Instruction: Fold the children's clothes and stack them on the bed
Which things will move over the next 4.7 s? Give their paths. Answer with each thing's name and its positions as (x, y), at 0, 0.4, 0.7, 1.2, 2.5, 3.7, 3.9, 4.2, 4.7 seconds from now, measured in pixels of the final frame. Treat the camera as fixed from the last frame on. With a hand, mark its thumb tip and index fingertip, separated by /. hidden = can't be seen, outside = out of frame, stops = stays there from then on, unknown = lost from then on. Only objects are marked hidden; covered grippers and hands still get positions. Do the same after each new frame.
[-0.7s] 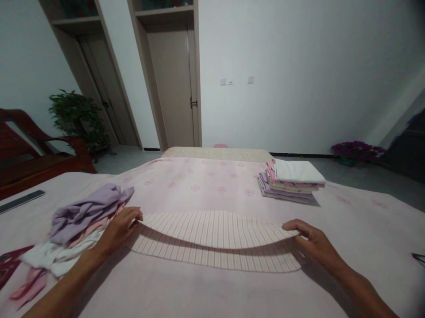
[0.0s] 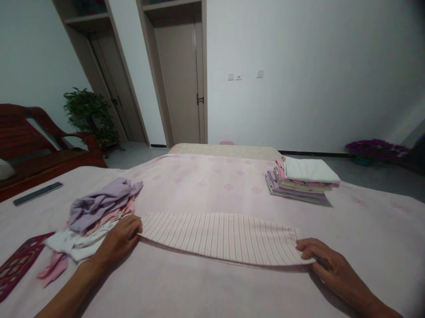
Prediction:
pink striped children's pants: (219, 237) (224, 238) (222, 238) (227, 221) (238, 229) (226, 222) stops
left hand: (138, 234)/(139, 236) (138, 220)/(140, 219) (149, 218)/(141, 224) (155, 205)/(152, 204) (235, 208)/(231, 217) (248, 215)/(251, 209) (246, 228)/(250, 214) (235, 235)/(239, 219) (235, 243)/(239, 222)
right hand: (312, 265)/(308, 262) (310, 233)/(303, 234) (293, 237)/(299, 236) (298, 216)/(298, 207) (276, 221)/(268, 215) (265, 223)/(263, 207) (267, 222)/(269, 208) (270, 221)/(272, 208) (252, 230)/(247, 212)

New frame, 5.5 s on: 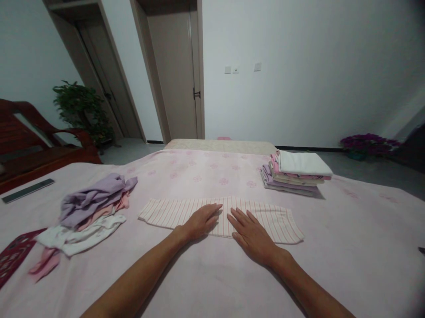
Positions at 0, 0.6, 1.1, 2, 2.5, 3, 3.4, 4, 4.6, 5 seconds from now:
left hand: (217, 218)/(221, 207) (140, 202)/(143, 199) (146, 208)/(143, 213) (147, 213)/(149, 209) (146, 215)/(150, 212) (146, 211)/(150, 203) (143, 210)/(144, 202) (149, 201)/(147, 201) (150, 203)/(150, 196) (188, 217)/(191, 204)
right hand: (235, 233)/(227, 217) (236, 233)/(228, 218) (236, 233)/(228, 218) (236, 233)/(228, 218) (237, 230)/(230, 217) (268, 212)/(270, 202) (267, 213)/(269, 203) (268, 213)/(269, 203) (268, 213)/(269, 203) (262, 215)/(261, 202)

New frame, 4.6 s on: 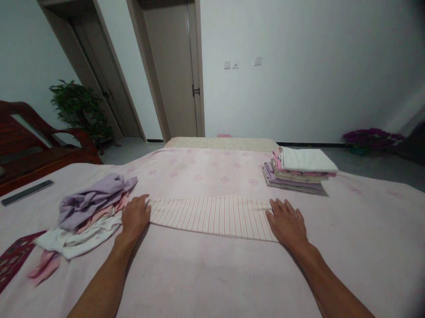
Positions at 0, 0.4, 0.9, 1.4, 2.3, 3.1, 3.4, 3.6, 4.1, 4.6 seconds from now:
left hand: (150, 204)/(150, 196) (189, 218)/(192, 203) (177, 216)/(177, 201) (177, 215)/(177, 201) (176, 215)/(177, 201) (169, 213)/(169, 200) (153, 204)/(155, 198) (151, 205)/(145, 205) (150, 206)/(145, 209) (170, 195)/(168, 197)

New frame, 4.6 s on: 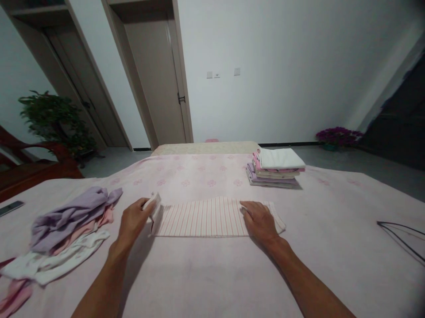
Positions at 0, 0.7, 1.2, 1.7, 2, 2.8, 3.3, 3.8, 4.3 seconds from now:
pink striped children's pants: (209, 218) (224, 218) (225, 216) (236, 218) (237, 218) (237, 218) (236, 219) (232, 218) (216, 217)
left hand: (155, 202)/(154, 204) (224, 221)/(226, 218) (205, 212)/(209, 205) (212, 223)/(218, 214) (216, 230)/(218, 215) (219, 236)/(223, 220) (202, 214)/(197, 202) (201, 206)/(199, 212) (185, 210)/(183, 201)
right hand: (246, 211)/(240, 205) (228, 212)/(224, 219) (233, 209)/(229, 198) (255, 203)/(253, 190) (263, 209)/(257, 195) (274, 216)/(263, 207) (269, 214)/(273, 197) (262, 210)/(263, 201) (248, 207)/(251, 194)

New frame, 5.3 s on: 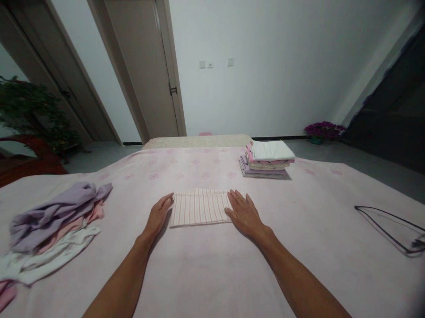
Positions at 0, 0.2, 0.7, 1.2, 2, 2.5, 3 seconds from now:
left hand: (170, 200)/(174, 196) (166, 203)/(168, 201) (177, 217)/(176, 209) (171, 220)/(175, 217) (174, 223)/(178, 220) (170, 225)/(176, 219) (169, 227)/(177, 222)
right hand: (227, 209)/(228, 194) (227, 209)/(228, 195) (228, 209)/(227, 196) (223, 217)/(218, 212) (222, 212)/(219, 208) (223, 212)/(220, 208) (228, 211)/(223, 209)

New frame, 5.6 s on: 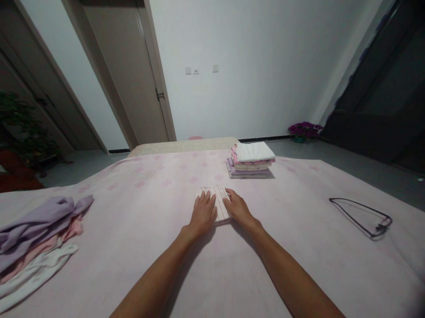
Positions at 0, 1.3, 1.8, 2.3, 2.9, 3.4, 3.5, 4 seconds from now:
pink striped children's pants: (216, 203) hidden (210, 169) (212, 170) stops
left hand: (214, 209)/(215, 197) (177, 211)/(179, 202) (179, 212)/(183, 205) stops

